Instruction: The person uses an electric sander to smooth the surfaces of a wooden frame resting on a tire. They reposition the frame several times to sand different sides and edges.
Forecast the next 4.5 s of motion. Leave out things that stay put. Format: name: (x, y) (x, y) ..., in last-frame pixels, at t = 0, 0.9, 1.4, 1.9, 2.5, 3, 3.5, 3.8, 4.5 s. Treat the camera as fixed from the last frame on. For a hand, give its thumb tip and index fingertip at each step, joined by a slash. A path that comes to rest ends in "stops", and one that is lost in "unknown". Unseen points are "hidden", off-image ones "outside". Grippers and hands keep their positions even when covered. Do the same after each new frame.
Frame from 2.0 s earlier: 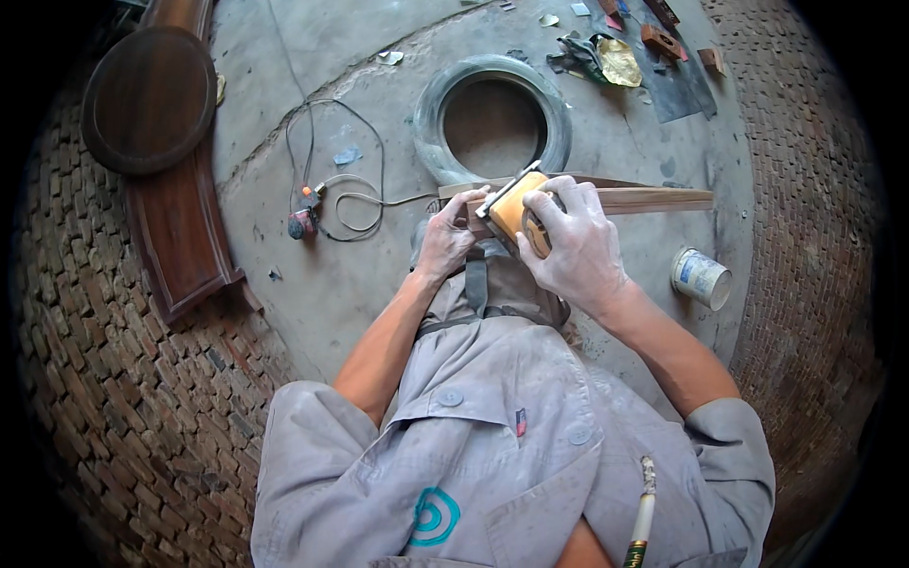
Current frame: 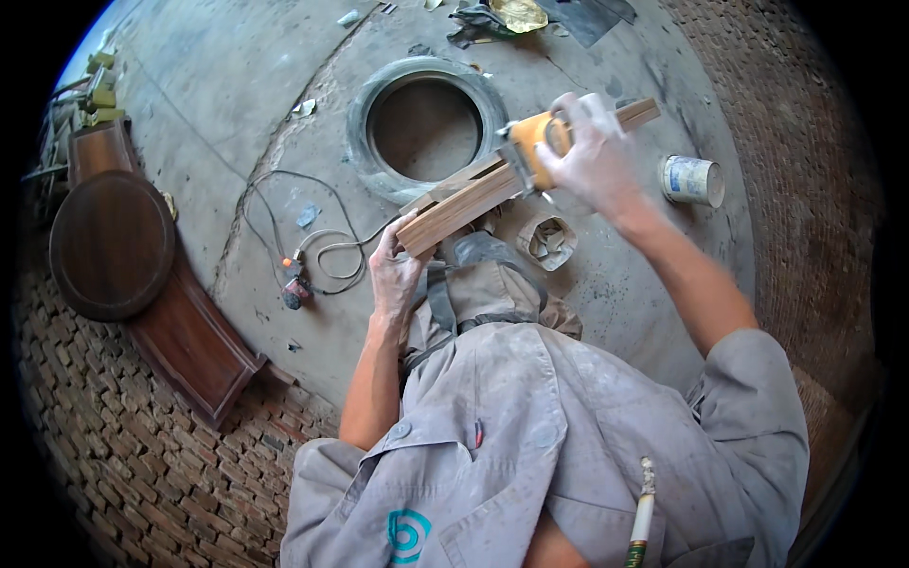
yellow electric sander: (537, 149) (424, 210) (420, 213) (439, 210) (399, 230) (436, 206) (487, 175) (553, 147) (591, 126)
wooden frame: (497, 185) (533, 156) (533, 158) (545, 153) (517, 170) (547, 154) (460, 203) (508, 175) (526, 169)
left hand: (436, 244)/(415, 215) (431, 237)/(414, 208) (428, 239)/(414, 211) (434, 238)/(417, 213) (426, 240)/(411, 216) (433, 240)/(414, 212) (430, 246)/(406, 218) (435, 237)/(411, 195) (455, 197)/(438, 209)
right hand: (546, 143)/(559, 109) (437, 228)/(425, 190) (435, 232)/(423, 195) (452, 219)/(445, 178) (408, 248)/(403, 216) (451, 214)/(448, 177) (492, 184)/(500, 148) (560, 141)/(576, 112) (599, 117)/(614, 94)

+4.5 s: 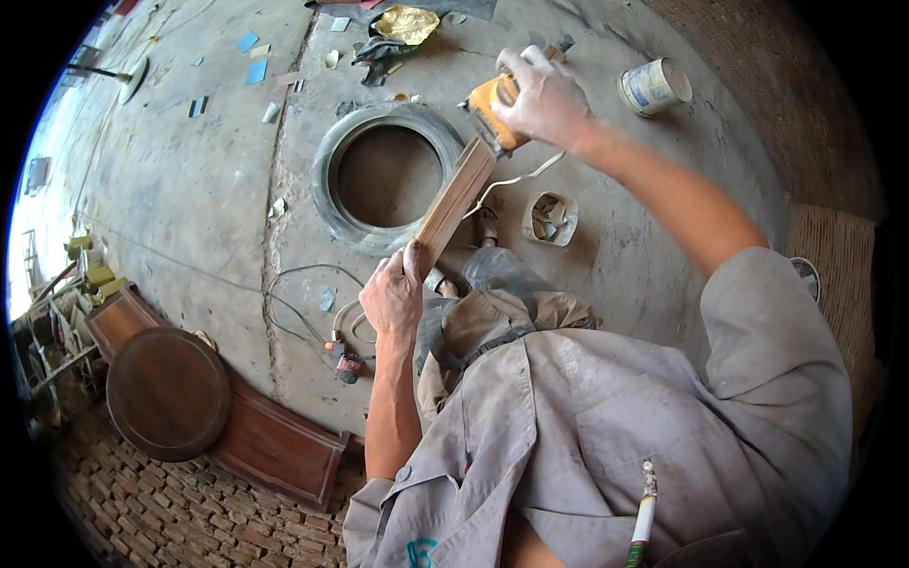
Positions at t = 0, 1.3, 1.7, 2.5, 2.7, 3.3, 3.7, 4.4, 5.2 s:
yellow electric sander: (497, 112) (538, 66) (517, 77) (540, 87) (490, 168) (426, 294) (513, 145) (560, 59) (421, 246)
wooden frame: (466, 185) (476, 170) (466, 180) (455, 166) (435, 203) (449, 172) (452, 179) (477, 191) (476, 212)
left hand: (414, 247)/(409, 261) (410, 256)/(404, 278) (410, 263)/(394, 273) (379, 262)/(384, 258) (384, 261)/(390, 250) (376, 255)/(389, 245) (393, 269)/(387, 253) (412, 317)/(388, 320) (427, 303)/(413, 295)
right hand: (499, 99)/(500, 69) (536, 46)/(544, 27) (518, 60)/(525, 42) (552, 82)/(564, 63) (504, 185)/(514, 157) (445, 338)/(429, 330) (523, 164)/(539, 135) (549, 42)/(542, 16) (386, 252)/(369, 214)

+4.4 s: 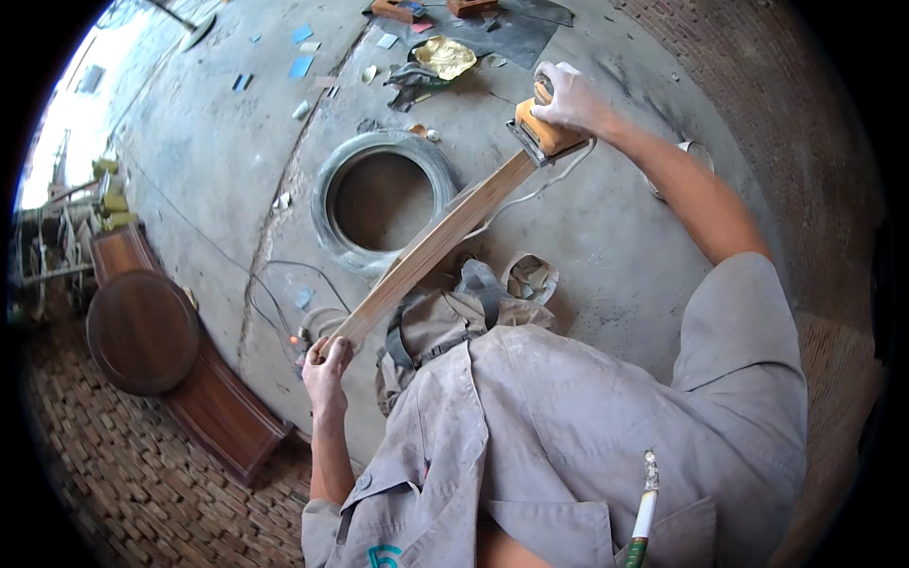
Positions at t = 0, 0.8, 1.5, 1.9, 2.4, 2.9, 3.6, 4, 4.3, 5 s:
yellow electric sander: (545, 126) (352, 284) (372, 250) (385, 247) (545, 114) (537, 118) (460, 156) (490, 136) (457, 151) (402, 208)
wooden frame: (438, 241) (412, 265) (380, 290) (386, 285) (422, 247) (413, 234) (392, 239) (393, 236) (387, 237) (381, 241)
left hand: (342, 341)/(327, 336) (353, 333)/(348, 322) (354, 329)/(343, 316) (345, 334)/(328, 319) (337, 333)/(323, 323) (317, 318)/(306, 307) (303, 314)/(293, 303) (304, 311)/(295, 300) (296, 312)/(287, 300) (325, 307)/(302, 288)
right hand: (536, 107)/(538, 77) (320, 281)/(320, 243) (338, 246)/(344, 212) (351, 241)/(351, 204) (532, 96)/(543, 68) (532, 106)/(544, 75) (464, 150)/(466, 114) (488, 126)/(499, 93) (459, 152)/(462, 117) (415, 201)/(391, 178)

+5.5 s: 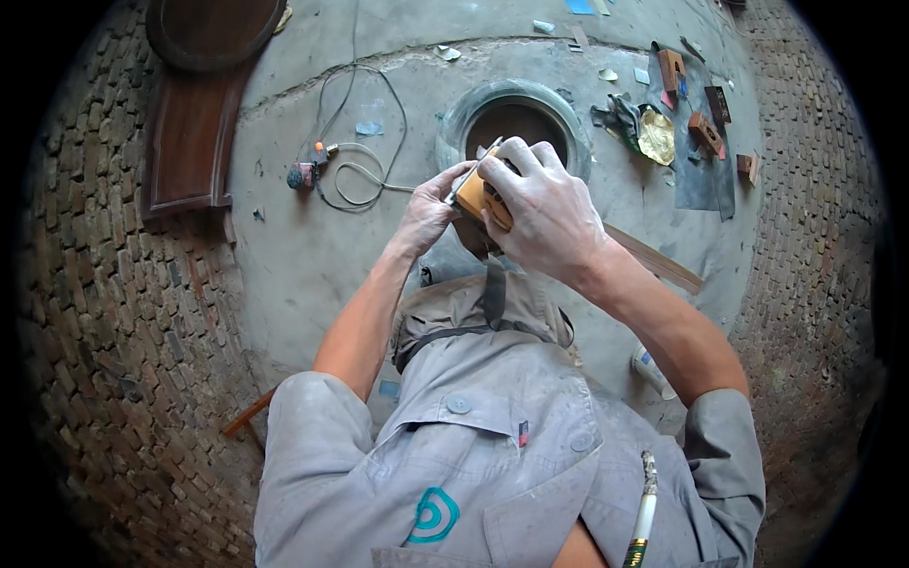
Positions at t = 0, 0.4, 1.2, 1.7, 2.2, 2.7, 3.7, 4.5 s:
yellow electric sander: (481, 193) (484, 198) (520, 209) (518, 198) (533, 202) (664, 264) (599, 338) (569, 240)
wooden frame: (611, 237) (620, 239) (633, 250) (604, 239) (592, 235) (577, 233) (662, 173) (492, 152)
left hand: (481, 205)/(477, 164) (479, 194)/(483, 162) (479, 202)/(483, 168) (470, 202)/(475, 171) (457, 204)/(458, 168) (518, 220)/(529, 171) (621, 178)/(582, 142) (492, 238)/(490, 226)
right hand: (496, 212)/(489, 170) (507, 224)/(498, 185) (528, 231)/(530, 199) (523, 229)/(526, 198) (522, 223)/(539, 196) (673, 263)/(693, 259) (604, 340)/(619, 337) (570, 244)/(583, 239)

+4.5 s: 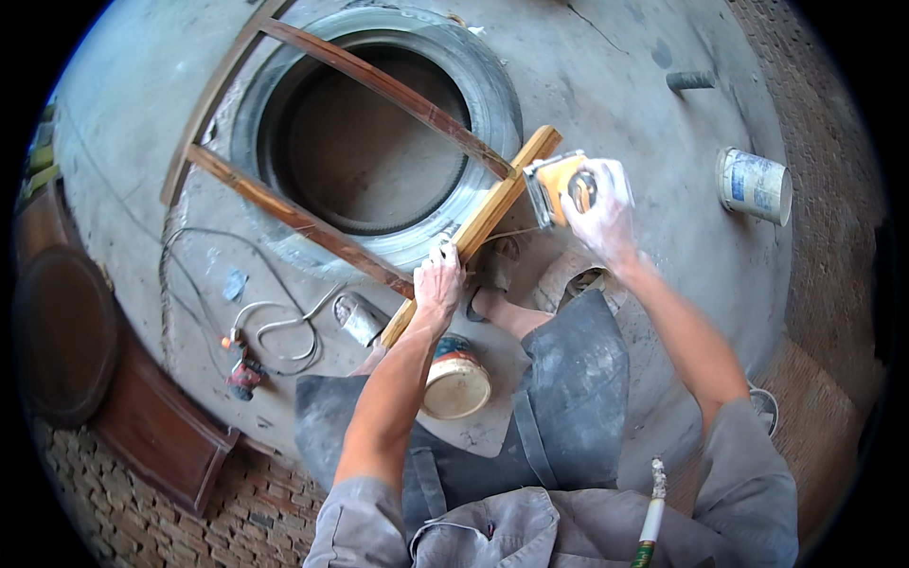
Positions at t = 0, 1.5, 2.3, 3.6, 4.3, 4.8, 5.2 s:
yellow electric sander: (562, 189) (554, 134) (527, 174) (496, 174) (425, 104) (479, 155) (424, 93)
wooden frame: (348, 170) (364, 161) (346, 159) (349, 167) (346, 158) stops
left hand: (462, 265)/(446, 253) (359, 204)/(353, 209) (364, 204)/(356, 211) (368, 208)/(359, 214) (372, 212)/(364, 217) stops
right hand: (570, 192)/(582, 167) (553, 116)/(571, 98) (536, 168)/(546, 148) (501, 167)/(505, 144) (413, 91)/(416, 62) (480, 141)/(483, 119) (411, 76)/(415, 48)

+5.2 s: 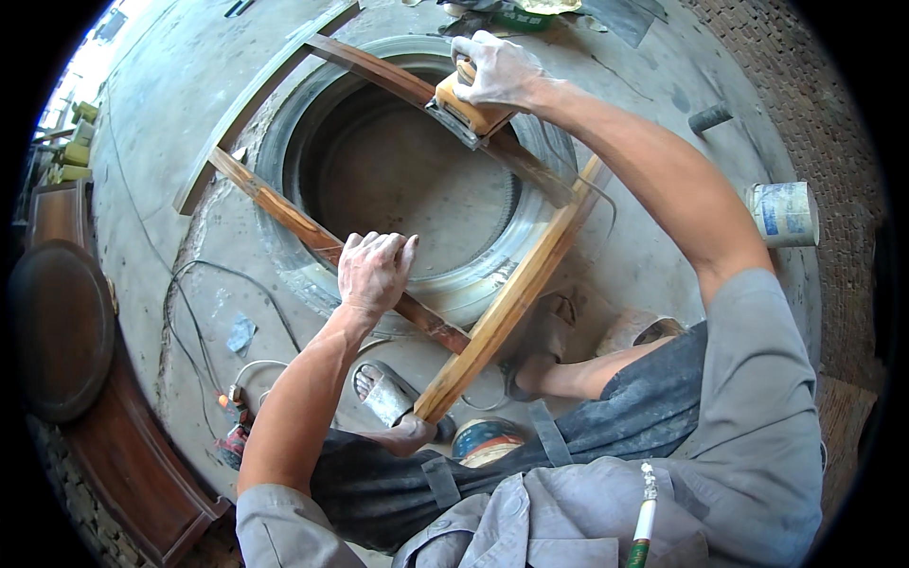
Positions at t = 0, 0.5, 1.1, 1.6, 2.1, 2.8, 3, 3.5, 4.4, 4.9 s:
yellow electric sander: (470, 106) (510, 141) (543, 172) (582, 187) (581, 215) (585, 220) (567, 206) (565, 204) (511, 162) (518, 177)
right hand: (457, 86)/(460, 59) (510, 124)/(514, 100) (551, 156)/(553, 130) (590, 172)/(596, 148) (590, 204)/(596, 180) (593, 215)/(593, 189) (574, 199)/(573, 173) (571, 195)/(571, 168) (508, 148)/(507, 119) (510, 167)/(492, 126)

